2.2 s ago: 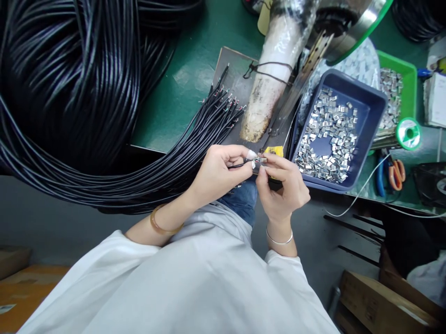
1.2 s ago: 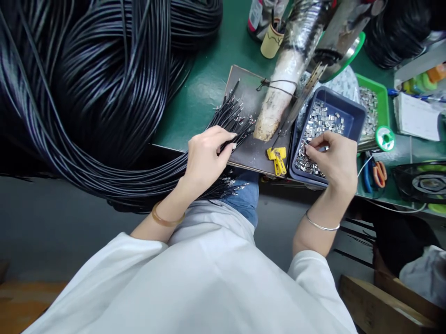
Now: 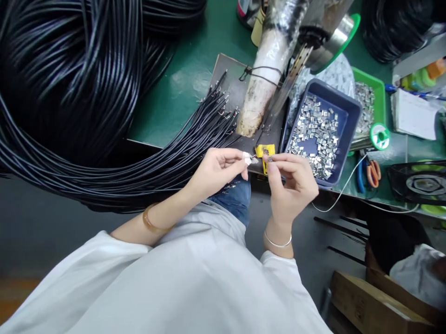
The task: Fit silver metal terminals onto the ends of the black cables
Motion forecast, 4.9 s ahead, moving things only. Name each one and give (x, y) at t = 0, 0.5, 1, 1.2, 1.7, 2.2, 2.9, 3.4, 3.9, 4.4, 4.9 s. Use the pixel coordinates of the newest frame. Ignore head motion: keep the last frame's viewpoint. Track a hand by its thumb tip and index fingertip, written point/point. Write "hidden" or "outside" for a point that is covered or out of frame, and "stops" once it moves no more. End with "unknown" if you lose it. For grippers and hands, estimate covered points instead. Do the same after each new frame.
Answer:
black cable: (236, 163) (233, 165) (234, 166) (233, 167) (233, 165) (233, 157) stops
silver metal terminal: (266, 159) (256, 159) (258, 163) (257, 163) (256, 159) (261, 152) (256, 151) stops
thin solder wire strand: (304, 118) (274, 132) (274, 133) (272, 134) (270, 133) hidden hidden hidden hidden hidden hidden
left hand: (256, 164)/(252, 170) (258, 166)/(253, 170) (258, 169)/(256, 174) (254, 168)/(256, 171) (258, 168)/(251, 175) (255, 159)/(253, 160) (252, 154)/(252, 155) (252, 154)/(252, 159) stops
right hand: (271, 165)/(269, 167) (258, 163)/(257, 163) (259, 166)/(257, 166) (259, 167)/(257, 166) (260, 168)/(258, 166) (267, 164)/(265, 163) (258, 160)/(258, 159) stops

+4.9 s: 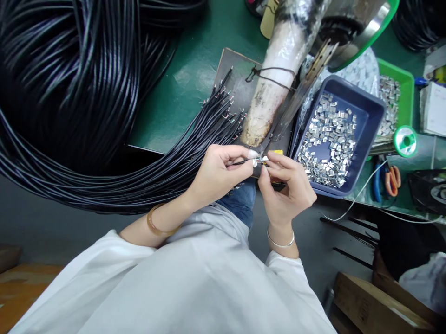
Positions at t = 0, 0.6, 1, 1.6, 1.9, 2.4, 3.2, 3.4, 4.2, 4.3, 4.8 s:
left hand: (259, 163)/(258, 168) (258, 163)/(256, 169) (258, 169)/(261, 172) (255, 166)/(254, 170) (257, 165)/(256, 169) (256, 166)/(256, 169) (258, 166)/(253, 172) (258, 168)/(255, 171) (260, 168)/(259, 169) (260, 167)/(259, 169) (257, 171)/(257, 173)

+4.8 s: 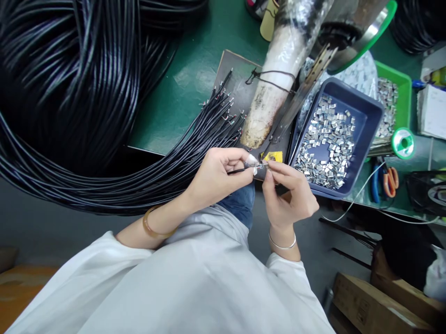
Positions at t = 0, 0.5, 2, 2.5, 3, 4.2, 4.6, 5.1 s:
black cable: (236, 171) (236, 173) (241, 200) hidden hidden hidden hidden hidden
black cable: hidden hidden (237, 168) (242, 170) (237, 181) (241, 183) (241, 180) (237, 175)
silver metal terminal: (263, 166) (262, 171) (265, 201) hidden hidden hidden hidden hidden
silver metal terminal: hidden hidden hidden hidden (326, 173) (261, 173) (273, 171) (270, 173)
thin solder wire strand: hidden hidden hidden (331, 111) hidden (285, 141) (281, 143) (280, 143)
left hand: (257, 173)/(256, 175) (257, 177)/(254, 179) (252, 202)/(256, 202) (241, 171)/(242, 172) (256, 183)/(258, 181) (259, 181)/(256, 188) (261, 179)/(255, 182) (261, 179)/(256, 180)
right hand: (265, 173)/(267, 174) (266, 180)/(267, 183) (346, 194)/(360, 181) (325, 163)/(323, 168) (342, 163)/(342, 173) (264, 179)/(262, 179) (284, 179)/(279, 176) (273, 181)/(273, 180)

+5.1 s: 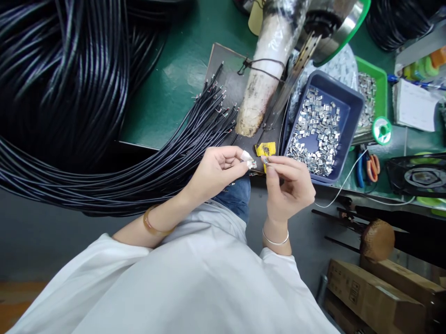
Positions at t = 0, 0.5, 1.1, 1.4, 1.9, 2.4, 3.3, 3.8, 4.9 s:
black cable: (233, 164) (232, 169) (234, 161) (233, 159) stops
silver metal terminal: (265, 161) (256, 164) (265, 158) (257, 157) (259, 149) stops
left hand: (256, 166)/(252, 168) (256, 170)/(254, 173) (256, 163)/(253, 163) (261, 161)/(255, 164) (257, 154)/(255, 155) (258, 155)/(255, 155) (248, 155)/(250, 158) (250, 158)/(248, 162) (253, 157)/(251, 158)
right hand: (268, 168)/(268, 166) (256, 170)/(255, 167) (271, 168)/(273, 166) (259, 166)/(260, 169) (261, 159)/(260, 158) (258, 161)/(259, 163) (258, 160)/(259, 163) (275, 163)/(282, 158) (262, 160)/(262, 160)

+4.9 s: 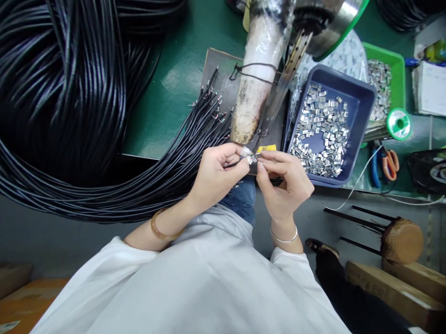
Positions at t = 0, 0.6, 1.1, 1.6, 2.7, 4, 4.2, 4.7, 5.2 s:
black cable: (232, 164) (232, 169) (231, 172) (231, 166) (226, 184) hidden hidden hidden hidden
black cable: hidden hidden hidden hidden (237, 160) (234, 176) (237, 175) (242, 173) (239, 178)
silver metal terminal: (256, 158) (258, 161) (252, 171) (257, 160) (259, 179) hidden hidden hidden hidden
silver metal terminal: hidden hidden hidden hidden hidden hidden (290, 163) (261, 167) (278, 164)
thin solder wire strand: hidden hidden hidden hidden hidden (324, 95) (291, 130) (287, 131) (284, 132)
left hand: (251, 163)/(249, 165) (251, 165)/(251, 168) (251, 172)/(247, 176) (252, 164)/(250, 171) (241, 177)/(248, 170) (260, 172)/(251, 184) (262, 171)/(254, 181) (258, 175)/(259, 174) (258, 179)/(256, 174)
right hand: (260, 167)/(260, 167) (262, 169)/(264, 170) (253, 177)/(251, 179) (258, 166)/(257, 167) (340, 178)/(353, 163) (332, 136)/(332, 141) (296, 164)/(296, 171) (264, 173)/(262, 172) (284, 175)/(277, 172)

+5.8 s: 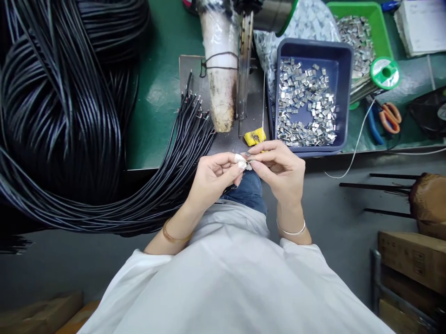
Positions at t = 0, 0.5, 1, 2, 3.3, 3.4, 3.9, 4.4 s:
black cable: (226, 167) (235, 163) (236, 166) (238, 173) (226, 172) stops
silver metal terminal: (246, 157) (259, 158) (259, 160) (250, 161) (257, 146) (257, 148) (248, 154) (253, 154)
thin solder wire strand: (263, 111) (293, 110) (291, 123) (275, 119) (252, 119) (253, 119) (256, 120) (260, 118)
left hand: (251, 167)/(247, 170) (242, 169)/(241, 165) unknown
right hand: (252, 163)/(249, 162) (269, 167)/(251, 163) (262, 167)/(252, 168) (256, 172)/(250, 169) (262, 154)/(259, 154) (261, 155)/(257, 152) (254, 160)/(250, 159) (255, 161)/(253, 160)

